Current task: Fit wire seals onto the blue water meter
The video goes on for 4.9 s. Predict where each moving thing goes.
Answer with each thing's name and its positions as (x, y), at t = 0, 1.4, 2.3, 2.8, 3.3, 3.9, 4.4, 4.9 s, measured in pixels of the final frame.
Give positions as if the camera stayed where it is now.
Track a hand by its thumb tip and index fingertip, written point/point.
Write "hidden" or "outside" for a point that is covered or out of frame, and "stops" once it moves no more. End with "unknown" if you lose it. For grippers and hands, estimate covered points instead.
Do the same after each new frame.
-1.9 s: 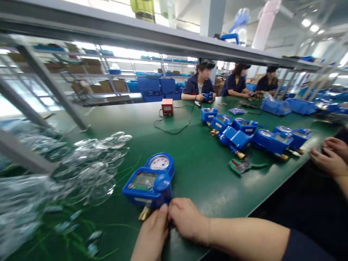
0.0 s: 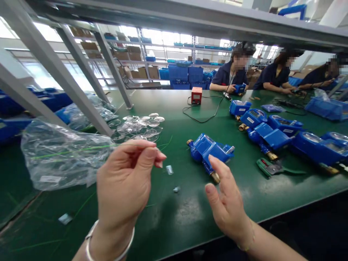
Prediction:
light blue seal with green wire: (169, 170) (238, 152) (249, 178) (246, 173) (242, 172) (232, 172) (248, 180) (242, 180)
left hand: (159, 153)/(157, 147) (187, 152)/(192, 137) (208, 173)/(211, 159) (207, 173)/(209, 159) (216, 185)/(219, 177) (228, 181)/(227, 176) (210, 201)/(211, 207) (231, 186)/(232, 198)
right hand: (210, 188)/(213, 162) (242, 156)/(238, 156) (253, 180)/(252, 176) (250, 176)/(250, 173) (248, 175)/(248, 172) (236, 174)/(238, 175) (247, 183)/(241, 174) (245, 179)/(237, 170)

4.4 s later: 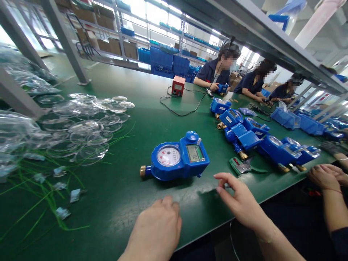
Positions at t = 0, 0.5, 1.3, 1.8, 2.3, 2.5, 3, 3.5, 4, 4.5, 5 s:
light blue seal with green wire: (220, 186) (215, 187) (211, 187) (209, 189) (209, 189) (207, 189) (205, 192) (202, 190) stops
left hand: (176, 212)/(177, 219) (201, 196)/(202, 209) (197, 189)/(198, 192) (200, 193)/(201, 197) (199, 195)/(200, 199) (200, 194)/(201, 198) (206, 192)/(208, 190) (205, 190)/(204, 189) (203, 190)/(206, 191) (202, 191)/(206, 193) (201, 190)/(204, 195)
right hand: (219, 189)/(214, 179) (218, 185)/(211, 174) (218, 184)/(207, 180) (215, 187)/(205, 182) (214, 189)/(206, 182) (211, 193)/(207, 179) (206, 198)/(211, 184) (205, 200)/(201, 187) (205, 196)/(201, 200) (204, 196)/(197, 206) (203, 189)/(200, 205)

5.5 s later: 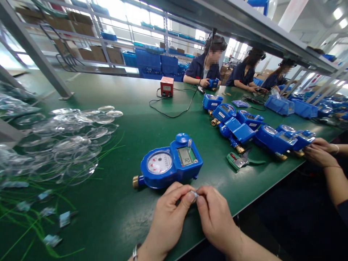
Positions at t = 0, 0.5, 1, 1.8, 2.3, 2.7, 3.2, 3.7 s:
light blue seal with green wire: (194, 194) (194, 196) (193, 195) (194, 193) (194, 190) (195, 192) (191, 191) (189, 187)
left hand: (195, 195)/(200, 197) (195, 193)/(200, 197) (192, 197)/(192, 192) (194, 189)/(195, 205) (194, 186)/(196, 200) (195, 184)/(197, 198) (191, 182)/(190, 198) (191, 184)/(193, 194)
right hand: (197, 199)/(194, 197) (198, 199)/(192, 203) (197, 197)/(196, 210) (196, 198)/(193, 205) (196, 196)/(193, 203) (197, 197)/(196, 205) (195, 197)/(191, 197) (190, 190)/(191, 202)

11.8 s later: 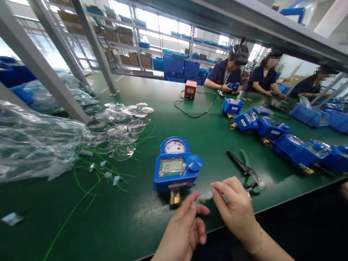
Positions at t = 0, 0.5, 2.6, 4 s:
light blue seal with green wire: (212, 188) (208, 188) (212, 219) (213, 213)
left hand: (197, 201)/(198, 193) (198, 195)/(198, 187) (203, 216)/(205, 222) (203, 218)/(209, 219)
right hand: (217, 190)/(211, 187) (213, 190)/(209, 191) (224, 224)/(220, 207) (219, 220)/(213, 208)

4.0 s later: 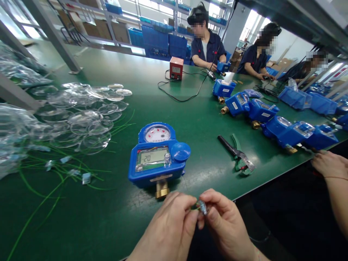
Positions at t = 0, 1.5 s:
left hand: (191, 214)/(198, 214) (194, 212)/(202, 202)
right hand: (209, 214)/(202, 202) (202, 220)/(206, 192)

